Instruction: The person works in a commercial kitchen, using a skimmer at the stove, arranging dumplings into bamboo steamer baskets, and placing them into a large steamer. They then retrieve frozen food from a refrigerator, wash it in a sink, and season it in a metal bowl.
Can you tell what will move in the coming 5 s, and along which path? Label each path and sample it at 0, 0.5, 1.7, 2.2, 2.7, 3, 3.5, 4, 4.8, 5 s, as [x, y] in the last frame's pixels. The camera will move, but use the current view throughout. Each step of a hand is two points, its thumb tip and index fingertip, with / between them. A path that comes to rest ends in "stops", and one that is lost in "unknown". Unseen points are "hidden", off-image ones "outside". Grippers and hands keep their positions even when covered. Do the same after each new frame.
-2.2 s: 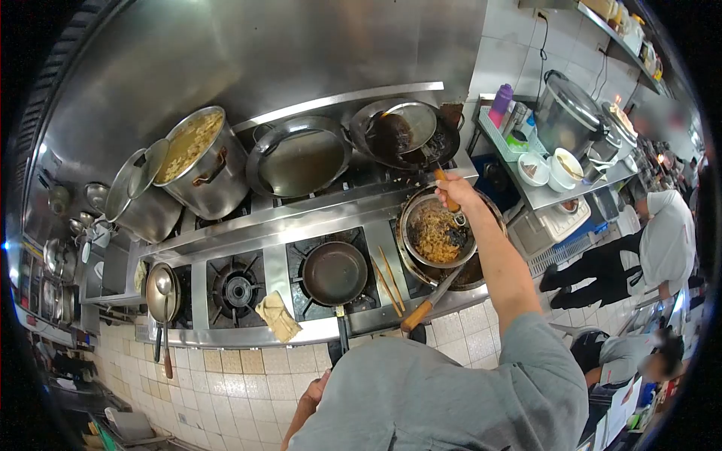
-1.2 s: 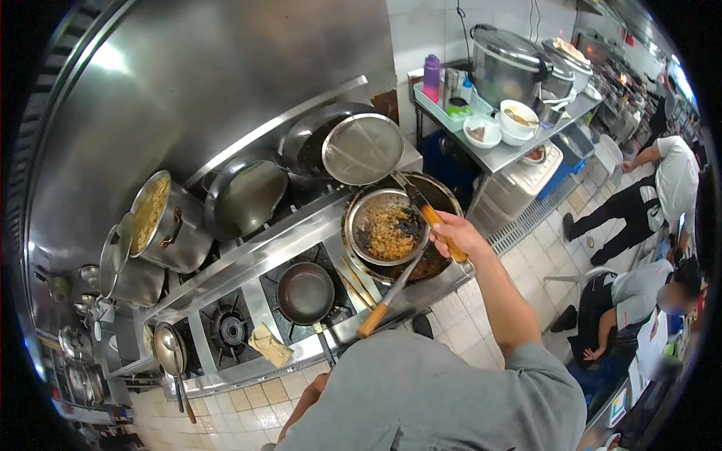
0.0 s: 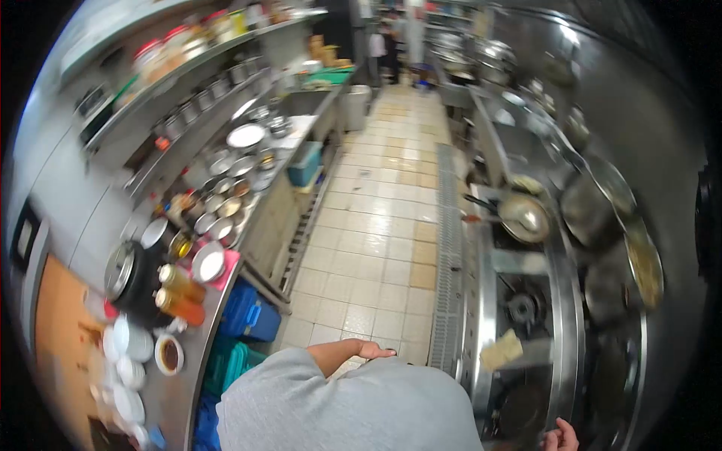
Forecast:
left hand: [397, 353]/[380, 359] [326, 353]/[330, 370] [298, 229]/[304, 248] [297, 193]/[298, 212] [325, 142]/[322, 157] [342, 111]/[338, 122] [355, 83]/[352, 87] [348, 70]/[344, 67] [343, 62]/[338, 61] [339, 54]/[334, 53]
right hand: [553, 434]/[559, 420] [424, 287]/[419, 276] [325, 151]/[321, 150] [407, 199]/[409, 202] [388, 143]/[389, 145] [393, 99]/[395, 101] [408, 119]/[408, 122] [404, 65]/[404, 67] [347, 48]/[346, 48] [335, 48]/[333, 45]

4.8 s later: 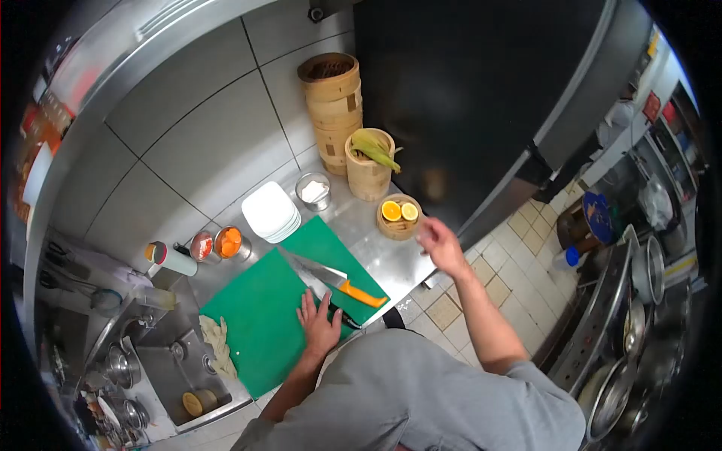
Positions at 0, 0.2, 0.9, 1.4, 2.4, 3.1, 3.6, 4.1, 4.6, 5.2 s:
short bamboo steamer stack with green leaves: [370, 160] [368, 157] [386, 149] [373, 158] [371, 172] stops
small bamboo steamer basket: hidden hidden [349, 211] [305, 219] [261, 299] stops
small bamboo steamer basket: hidden hidden [355, 222] [321, 273] [277, 341] [279, 340] [277, 343] stops
perforated metal steamer disc: hidden hidden hidden hidden hidden [87, 62] [79, 63] [83, 60] [83, 61] [75, 51]
small white bowl: hidden hidden hidden hidden [36, 181] [36, 181] [36, 181] [35, 180] [53, 153] [50, 149]
left hand: [339, 309]/[327, 290] [365, 241]/[352, 221] [353, 181]/[356, 175] [308, 251]/[306, 235] [262, 341]/[257, 321] stops
right hand: [418, 235]/[420, 218] [390, 170]/[394, 146] [410, 153]/[413, 141] [395, 165]/[400, 151] unknown

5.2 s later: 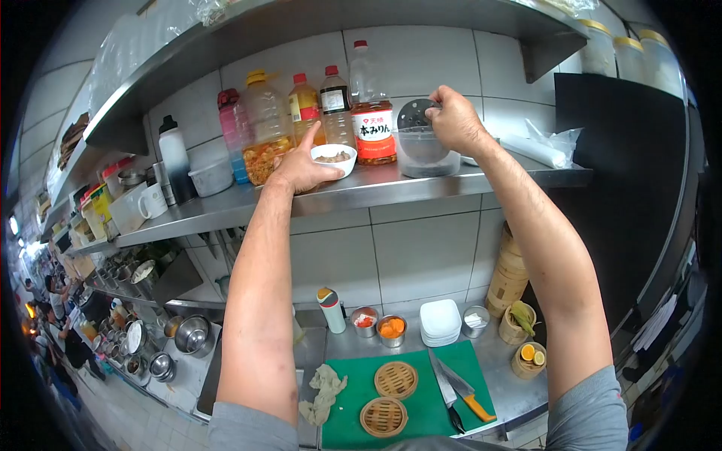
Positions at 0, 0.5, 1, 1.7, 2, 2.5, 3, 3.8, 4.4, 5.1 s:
perforated metal steamer disc: [421, 125] [426, 95] [390, 301] [399, 378] stops
bunch of translucent paper liners: [475, 320] [475, 320] [475, 320] [475, 320] [475, 320] [475, 320] [475, 320] [481, 310] [483, 309] [442, 344]
left hand: [339, 174]/[315, 121] [345, 158]/[313, 117] [371, 322]/[374, 322] [391, 432]/[382, 418] [390, 435]/[385, 421] [389, 433]/[385, 420] [388, 435]/[387, 420] [388, 434]/[387, 418] [392, 433]/[387, 412] [386, 405]/[379, 389]
right hand: [430, 110]/[432, 104] [441, 80]/[448, 73] [411, 292]/[412, 286] [422, 388]/[420, 390] [455, 278]/[451, 280] [491, 95]/[491, 98] [474, 304]/[475, 303] [483, 307]/[486, 307] [484, 306]/[484, 309] [444, 338]/[442, 331]

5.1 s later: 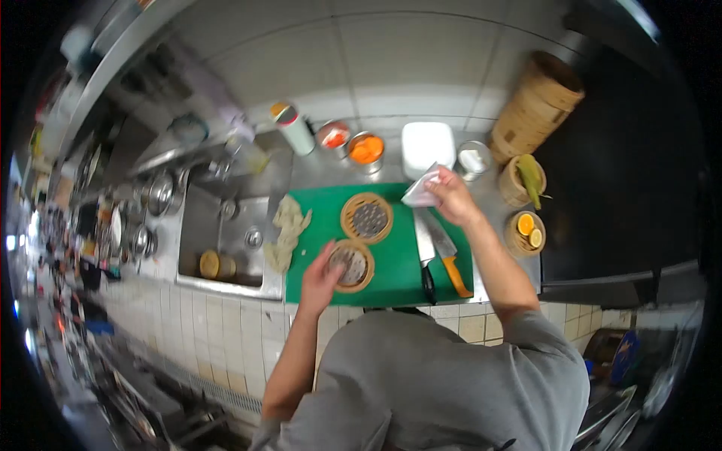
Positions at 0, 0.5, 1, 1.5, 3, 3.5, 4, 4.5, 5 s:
bunch of translucent paper liners: [422, 189] [330, 260] [318, 267] [298, 276] [299, 297] [302, 295] [302, 290] [309, 298] [353, 281]
translucent paper liner sheet: hidden hidden hidden hidden hidden hidden [340, 266] [365, 217] [369, 219]
left hand: [342, 266]/[336, 242] [316, 260]/[322, 248] [310, 268]/[318, 259] [303, 275]/[303, 270] [298, 296]/[298, 290] [300, 293]/[301, 286] [306, 286]/[306, 278] [312, 293]/[311, 287] [354, 275]/[361, 268]
right hand: [426, 181]/[424, 171] [336, 246]/[331, 245] [330, 253]/[327, 249] [328, 253]/[330, 254] [342, 259]/[330, 246] [359, 268]/[351, 263] [340, 262]/[341, 262] [375, 212]/[374, 195] [537, 263]/[547, 252]

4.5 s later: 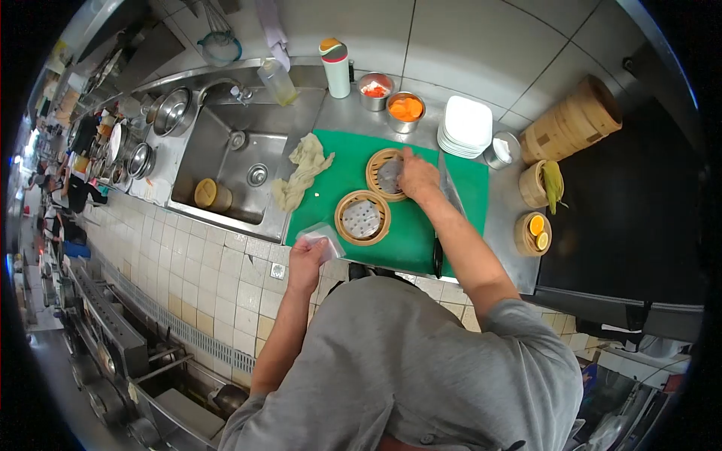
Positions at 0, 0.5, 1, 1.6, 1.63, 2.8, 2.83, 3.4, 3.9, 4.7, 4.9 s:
bunch of translucent paper liners: [322, 241] [367, 231] [509, 154] [503, 149] stops
refrigerator door: hidden [581, 305] [606, 313] [619, 322] [617, 325] [614, 366] [614, 366] [628, 366] stops
green dumpling tray: hidden hidden hidden hidden hidden [601, 257] [597, 251] [597, 283] stops
left hand: [324, 238]/[324, 230] [373, 227]/[382, 222] [513, 162]/[521, 149] [536, 193]/[542, 168] [539, 208]/[544, 184] [597, 260]/[589, 259] [593, 252]/[585, 251] [582, 295]/[580, 294] stops
right hand: [408, 169]/[409, 153] [552, 260]/[562, 252] [641, 324]/[652, 334] [641, 332]/[659, 333] [640, 334]/[658, 333] [620, 428]/[621, 426] [621, 428]/[622, 425] [627, 369]/[628, 366] [609, 260]/[605, 257] [603, 273]/[607, 266] [611, 279]/[611, 273]

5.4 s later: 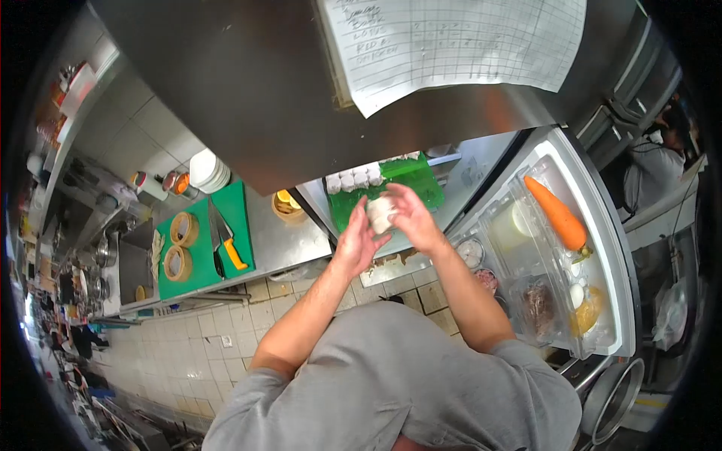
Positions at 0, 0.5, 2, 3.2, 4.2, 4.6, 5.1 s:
clump of raw dumplings: [380, 214] [343, 257] [166, 312] [161, 285] [159, 270] [153, 272] [163, 284]
raw dumpling: hidden hidden [171, 225] [158, 232] stops
raw dumpling: hidden hidden hidden [159, 252] [159, 226] stops
raw dumpling: hidden hidden hidden hidden [160, 264] [167, 250] [177, 226]
left hand: [356, 206]/[369, 200] [330, 238]/[347, 240] [153, 306]/[157, 304] [147, 275]/[157, 270] [158, 271]/[154, 263] [150, 271]/[150, 264] [161, 282]/[159, 278]
right hand: [396, 207]/[394, 184] [346, 257]/[342, 235] [167, 230]/[167, 219] [164, 254]/[163, 251] [160, 273]/[157, 265] [165, 253]/[167, 248] [179, 228]/[176, 216]

